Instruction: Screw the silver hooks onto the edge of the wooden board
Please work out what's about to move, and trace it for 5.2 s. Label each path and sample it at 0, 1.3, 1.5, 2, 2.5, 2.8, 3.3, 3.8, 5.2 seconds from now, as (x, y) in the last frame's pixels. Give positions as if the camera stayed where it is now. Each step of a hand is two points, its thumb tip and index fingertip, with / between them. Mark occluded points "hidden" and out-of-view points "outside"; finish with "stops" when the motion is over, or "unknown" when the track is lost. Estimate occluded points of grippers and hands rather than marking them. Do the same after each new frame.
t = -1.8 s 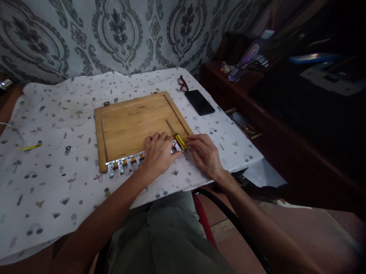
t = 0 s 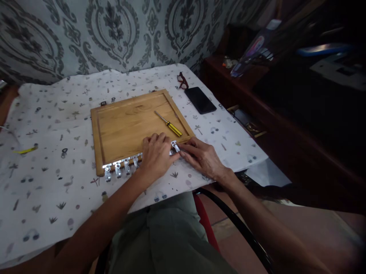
yellow and black screwdriver: (170, 126) (170, 126) (176, 131) (174, 120) (172, 121) (176, 123) (179, 123) (181, 123) (190, 128)
left hand: (179, 151)/(169, 146) (171, 144)/(169, 141) (170, 130)/(177, 131) (169, 121)/(172, 120) (174, 123)/(172, 104) (177, 125)/(176, 106) (181, 127)/(184, 110) (187, 124)/(189, 115) (202, 101)/(197, 117)

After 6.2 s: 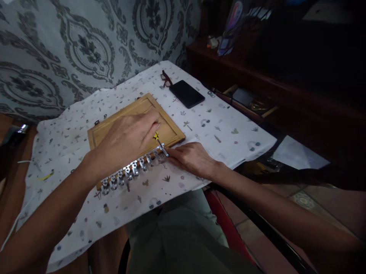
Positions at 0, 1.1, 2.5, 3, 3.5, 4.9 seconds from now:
yellow and black screwdriver: (156, 136) (159, 141) (158, 143) (157, 144) hidden hidden
left hand: (157, 125)/(150, 132) (162, 128)/(158, 129) (157, 131)/(156, 134) (159, 134)/(153, 142) (162, 123)/(169, 124) (166, 107)/(169, 121)

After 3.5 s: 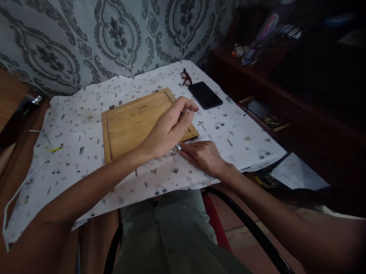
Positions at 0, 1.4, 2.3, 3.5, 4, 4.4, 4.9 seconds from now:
left hand: (193, 112)/(197, 114) (200, 97)/(200, 111) (199, 82)/(194, 109) (199, 76)/(199, 109) (201, 83)/(198, 107) (200, 87)/(201, 107) (196, 79)/(197, 107)

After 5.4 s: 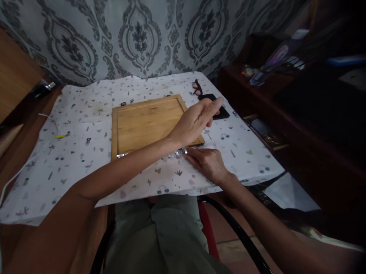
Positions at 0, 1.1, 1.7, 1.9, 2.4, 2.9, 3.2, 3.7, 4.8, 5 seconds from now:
left hand: (222, 96)/(215, 118) (216, 89)/(211, 115) (226, 103)/(212, 117) (228, 104)/(217, 119) (223, 98)/(216, 116) (228, 97)/(214, 119) (232, 98)/(217, 121) (225, 96)/(212, 118) (231, 90)/(216, 120) (227, 93)/(211, 117)

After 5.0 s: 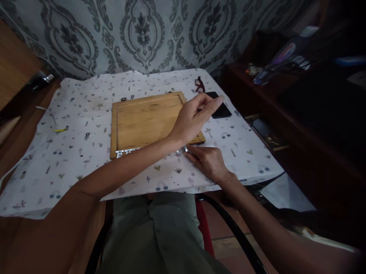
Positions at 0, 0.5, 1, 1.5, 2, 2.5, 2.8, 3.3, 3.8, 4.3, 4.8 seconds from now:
left hand: (232, 89)/(213, 114) (231, 89)/(219, 114) (223, 68)/(212, 104) (217, 85)/(209, 111) (221, 97)/(211, 110) (233, 88)/(219, 116) (226, 92)/(215, 113) (228, 91)/(219, 112) (233, 87)/(220, 117) (230, 94)/(218, 118) (234, 90)/(221, 114)

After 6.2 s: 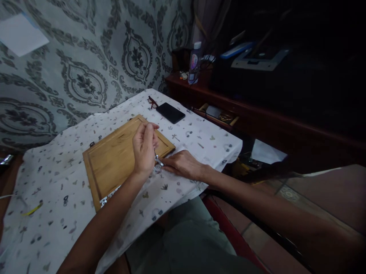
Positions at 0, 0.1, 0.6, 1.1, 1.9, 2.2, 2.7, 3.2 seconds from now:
yellow and black screwdriver: hidden hidden (153, 142) (156, 146) (152, 152) hidden hidden hidden
left hand: (152, 122)/(158, 130) (154, 121)/(158, 130) (158, 134)/(150, 139) (158, 138)/(154, 144) (151, 132)/(158, 137) (150, 133)/(156, 139) (148, 134)/(150, 141) (147, 135)/(153, 142)

